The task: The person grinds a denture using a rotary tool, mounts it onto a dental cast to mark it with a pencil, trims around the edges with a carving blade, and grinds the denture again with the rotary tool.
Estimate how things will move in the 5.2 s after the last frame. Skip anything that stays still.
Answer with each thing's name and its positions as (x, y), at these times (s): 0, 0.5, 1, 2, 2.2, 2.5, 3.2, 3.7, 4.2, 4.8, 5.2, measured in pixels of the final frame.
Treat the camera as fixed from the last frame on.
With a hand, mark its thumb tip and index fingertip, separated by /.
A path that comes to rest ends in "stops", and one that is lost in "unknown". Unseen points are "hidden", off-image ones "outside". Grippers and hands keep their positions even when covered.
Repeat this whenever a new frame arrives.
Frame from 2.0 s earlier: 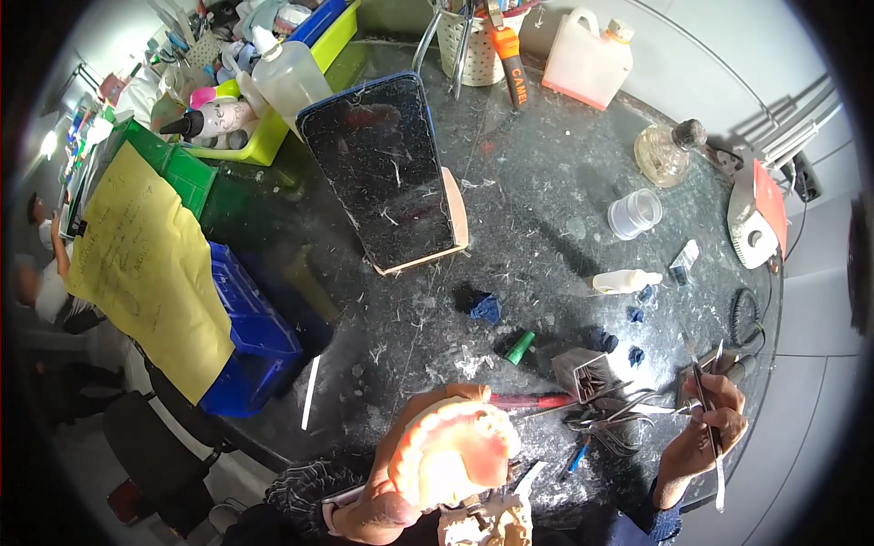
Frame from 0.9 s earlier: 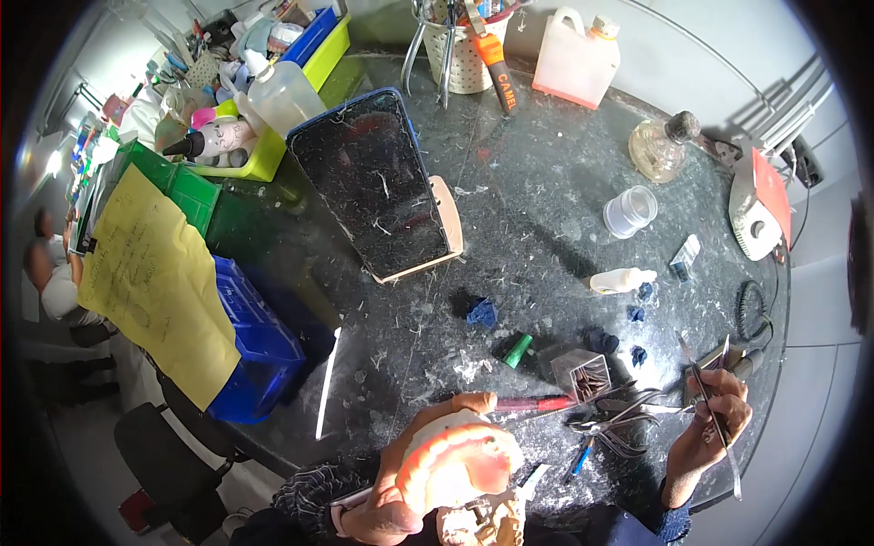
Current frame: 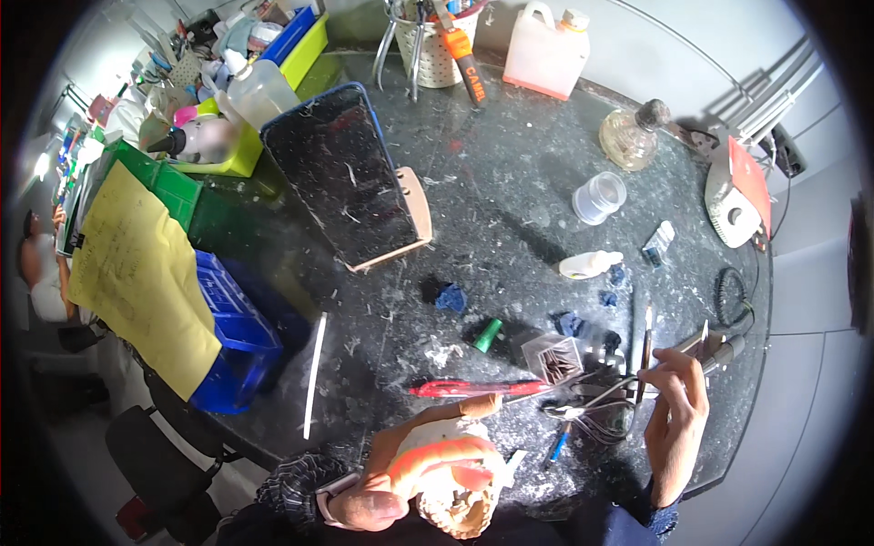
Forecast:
pink denture on hinged plaster dental cast: (447, 468) (477, 491) (482, 479) (485, 479) (484, 480) (489, 481) (448, 456) (437, 454) (456, 456) (458, 462) (466, 454)
short blue pencil: (559, 446) (559, 446) (559, 446) (559, 446) (559, 446) (559, 446) (559, 446) (559, 446) (621, 471) (527, 480) (532, 473)
left hand: (358, 506)/(482, 470) (402, 525)/(496, 481) (411, 515)/(512, 467) (415, 517)/(514, 459) (422, 520)/(514, 463) (422, 523)/(518, 466) (388, 487)/(455, 412) (372, 489)/(451, 417) (386, 500)/(476, 423) (394, 505)/(454, 429) (420, 508)/(486, 424)
right hand: (655, 400)/(651, 381) (502, 523)/(509, 450) (504, 513)/(510, 440) unknown

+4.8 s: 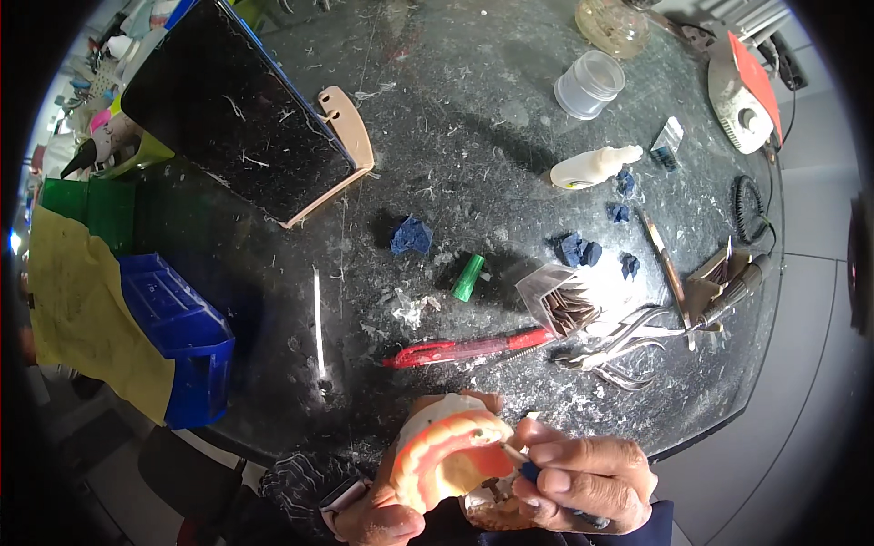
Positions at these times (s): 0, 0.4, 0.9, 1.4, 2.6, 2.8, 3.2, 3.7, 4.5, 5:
short blue pencil: (538, 476) (543, 467) (538, 472) (539, 481) (601, 419) (591, 471) (529, 473) stops
left hand: (380, 517)/(442, 404) (402, 533)/(480, 396) outside/(486, 406) (403, 519)/(484, 404) outside/(482, 417) (404, 516)/(459, 389) (402, 523)/(466, 398) (400, 534)/(455, 407) (426, 536)/(479, 406) (409, 504)/(452, 401)
right hand: (517, 488)/(544, 477) (516, 478)/(544, 464) (513, 487)/(541, 469) (515, 490)/(542, 472) (601, 457)/(618, 387) (563, 497)/(608, 448) (510, 490)/(537, 478) (502, 489)/(535, 478) (515, 489)/(540, 474) (515, 495)/(538, 480)

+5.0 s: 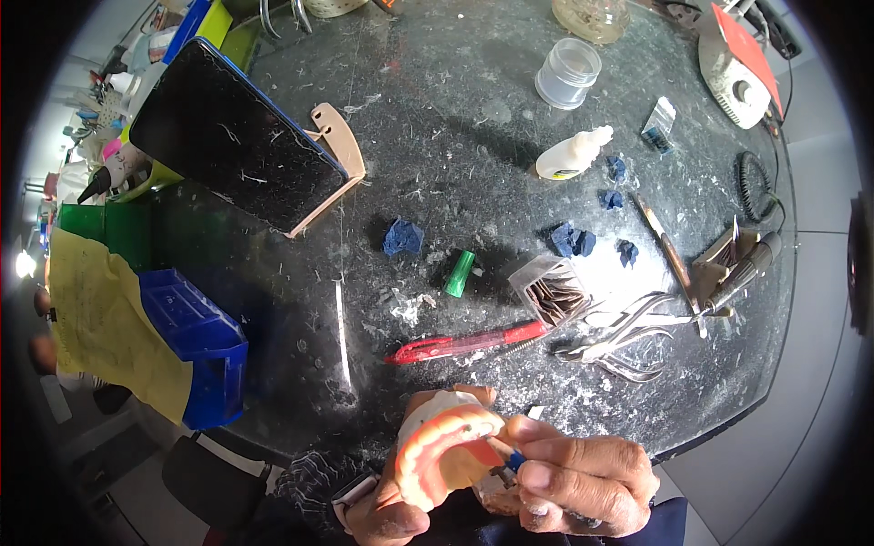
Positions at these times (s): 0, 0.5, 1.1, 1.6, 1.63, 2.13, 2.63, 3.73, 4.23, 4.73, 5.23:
pink denture on hinged plaster dental cast: (449, 448) (457, 449) (467, 469) (498, 508) (503, 510) (515, 544) outside (437, 542) (438, 535) (441, 539) (431, 538)
carving knife with wooden handle: (676, 263) (676, 263) (676, 263) (676, 263) (676, 263) (676, 263) (676, 263) (676, 263) (672, 247) (625, 399) (551, 515)
short blue pencil: (523, 467) (633, 428) (610, 380) (576, 406) stops
left hand: (404, 492)/(458, 397) (413, 506)/(478, 389) (371, 522)/(494, 427) (441, 538)/(521, 452) outside/(523, 455) outside/(504, 511) outside/(515, 528) outside/(465, 520) outside/(471, 525) outside/(488, 520) outside/(485, 519)
right hand: (510, 488)/(528, 473) (630, 464)/(643, 422) (607, 421)/(625, 394) (501, 515)/(533, 480) (506, 515)/(535, 480) (534, 522)/(537, 507) outside outside (683, 229)/(691, 231) (800, 298)/(801, 250) (535, 524)/(528, 513)

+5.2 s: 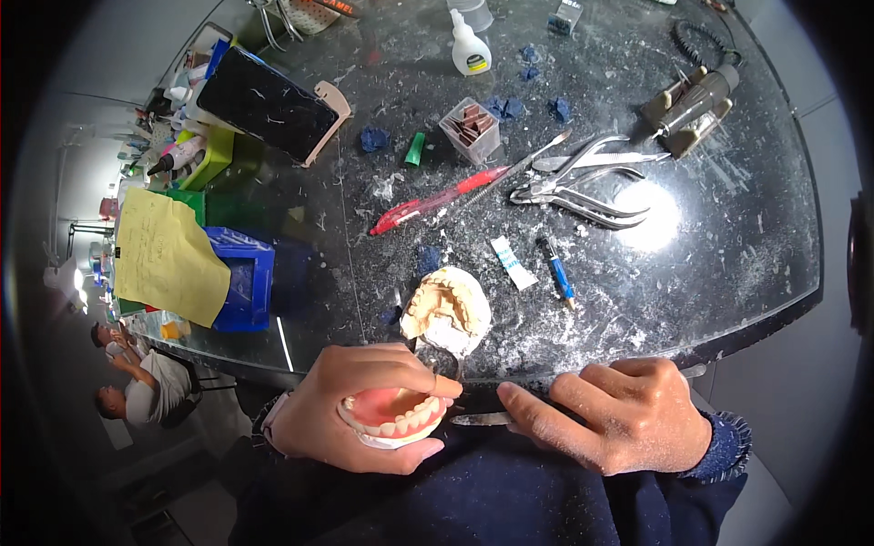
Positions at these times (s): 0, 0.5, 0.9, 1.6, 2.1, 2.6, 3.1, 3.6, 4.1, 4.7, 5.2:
pink denture on hinged plaster dental cast: (396, 409) (390, 412) (401, 419) (399, 421) (396, 422) (395, 422) (396, 416) (400, 420) (399, 414) (421, 409) (505, 365)
carving knife with wooden handle: (560, 416) (545, 421) (538, 442) (578, 417) (554, 429) (573, 416) (552, 436) (582, 431) (554, 439) (584, 410) (689, 387)
left hand: (435, 446)/(456, 388) (429, 442)/(453, 390) (440, 443)/(458, 392) (436, 445)/(452, 394) (439, 441)/(452, 392) (434, 440)/(448, 387) (433, 431)/(441, 377) (440, 452)/(453, 389) (443, 442)/(456, 386) (413, 460)/(478, 372) (532, 447)/(545, 301)
right hand: (534, 418)/(508, 383) (510, 422)/(484, 391) (498, 438)/(488, 409) (550, 429)/(503, 414) (528, 428)/(494, 418) (527, 429)/(494, 413) (524, 427)/(489, 411) (536, 443)/(497, 421) (531, 425)/(492, 412) (544, 410)/(515, 398) (635, 390)/(621, 355)

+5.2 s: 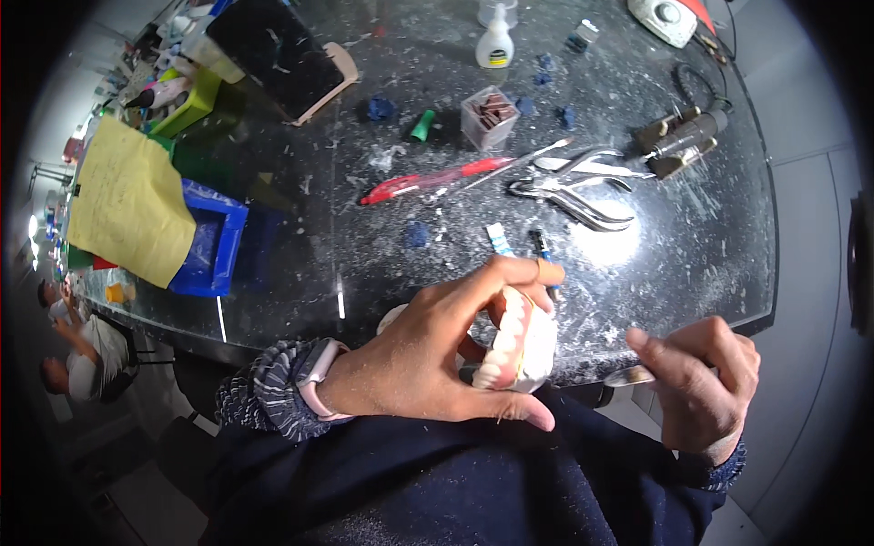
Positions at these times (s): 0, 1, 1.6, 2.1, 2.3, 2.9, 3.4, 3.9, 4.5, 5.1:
pink denture on hinged plaster dental cast: (511, 344) (538, 312) (528, 307) (526, 315) (528, 314) (535, 325) (530, 336) (517, 333) (514, 335) (527, 329)
carving knife with wooden handle: (676, 370) (704, 359) (691, 389) (676, 375) (685, 378) (679, 398) (676, 387) (686, 384) (663, 375) (668, 391)
left hand: (532, 428)/(555, 284) (557, 363)/(548, 285) (551, 345)/(528, 275) (562, 360)/(534, 285) (558, 360)/(530, 285) (560, 363)/(531, 282) (547, 376)/(545, 286) (526, 368)/(536, 285) (527, 371)/(532, 282) (527, 359)/(562, 283)
right hand: (627, 374)/(624, 337) (624, 353)/(615, 323) (641, 332)/(636, 317) (634, 362)/(618, 322) (634, 357)/(616, 320) (636, 350)/(610, 327) (643, 360)/(624, 334) (639, 346)/(606, 327) (633, 362)/(616, 330) (626, 373)/(606, 336)

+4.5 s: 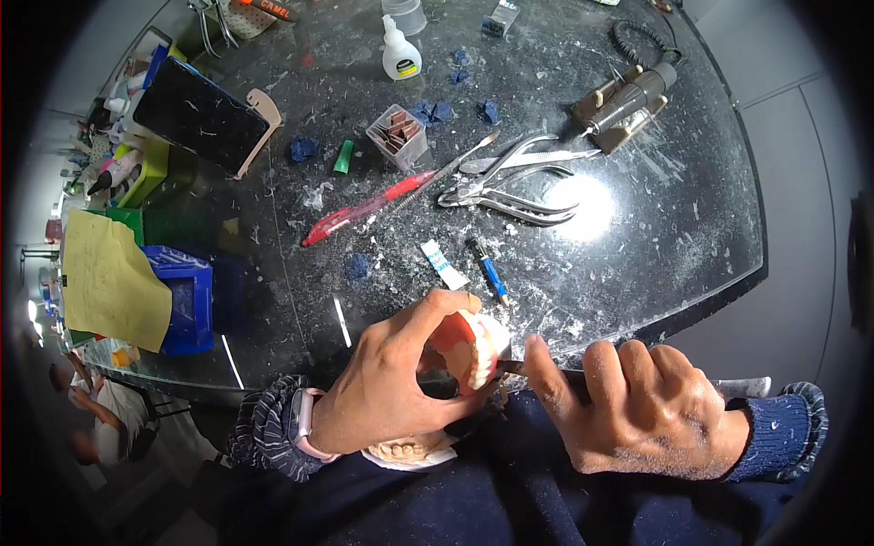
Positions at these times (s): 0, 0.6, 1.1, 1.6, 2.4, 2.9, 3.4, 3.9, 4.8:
pink denture on hinged plaster dental cast: (468, 352) (479, 346) (475, 337) (467, 349) (467, 352) (463, 355) (461, 355) (464, 354) (403, 360)
carving knife with wooden handle: (631, 382) (640, 397) (612, 395) (642, 374) (622, 362) (617, 360) (616, 368) (617, 371) (589, 351)
left hand: (490, 384)/(478, 298) (488, 373)/(508, 296) (490, 367)/(497, 281) (482, 379)/(483, 301) (480, 385)/(479, 308) (483, 386)/(470, 310) (481, 390)/(467, 317) (482, 391)/(470, 316) (409, 418)/(404, 328)
right hand: (597, 370)/(573, 339) (593, 380)/(561, 348) (588, 375)/(547, 335) (602, 368)/(568, 325) (581, 368)/(546, 326) (564, 367)/(550, 327) (560, 370)/(542, 327) (560, 366)/(539, 330) (534, 374)/(516, 331)

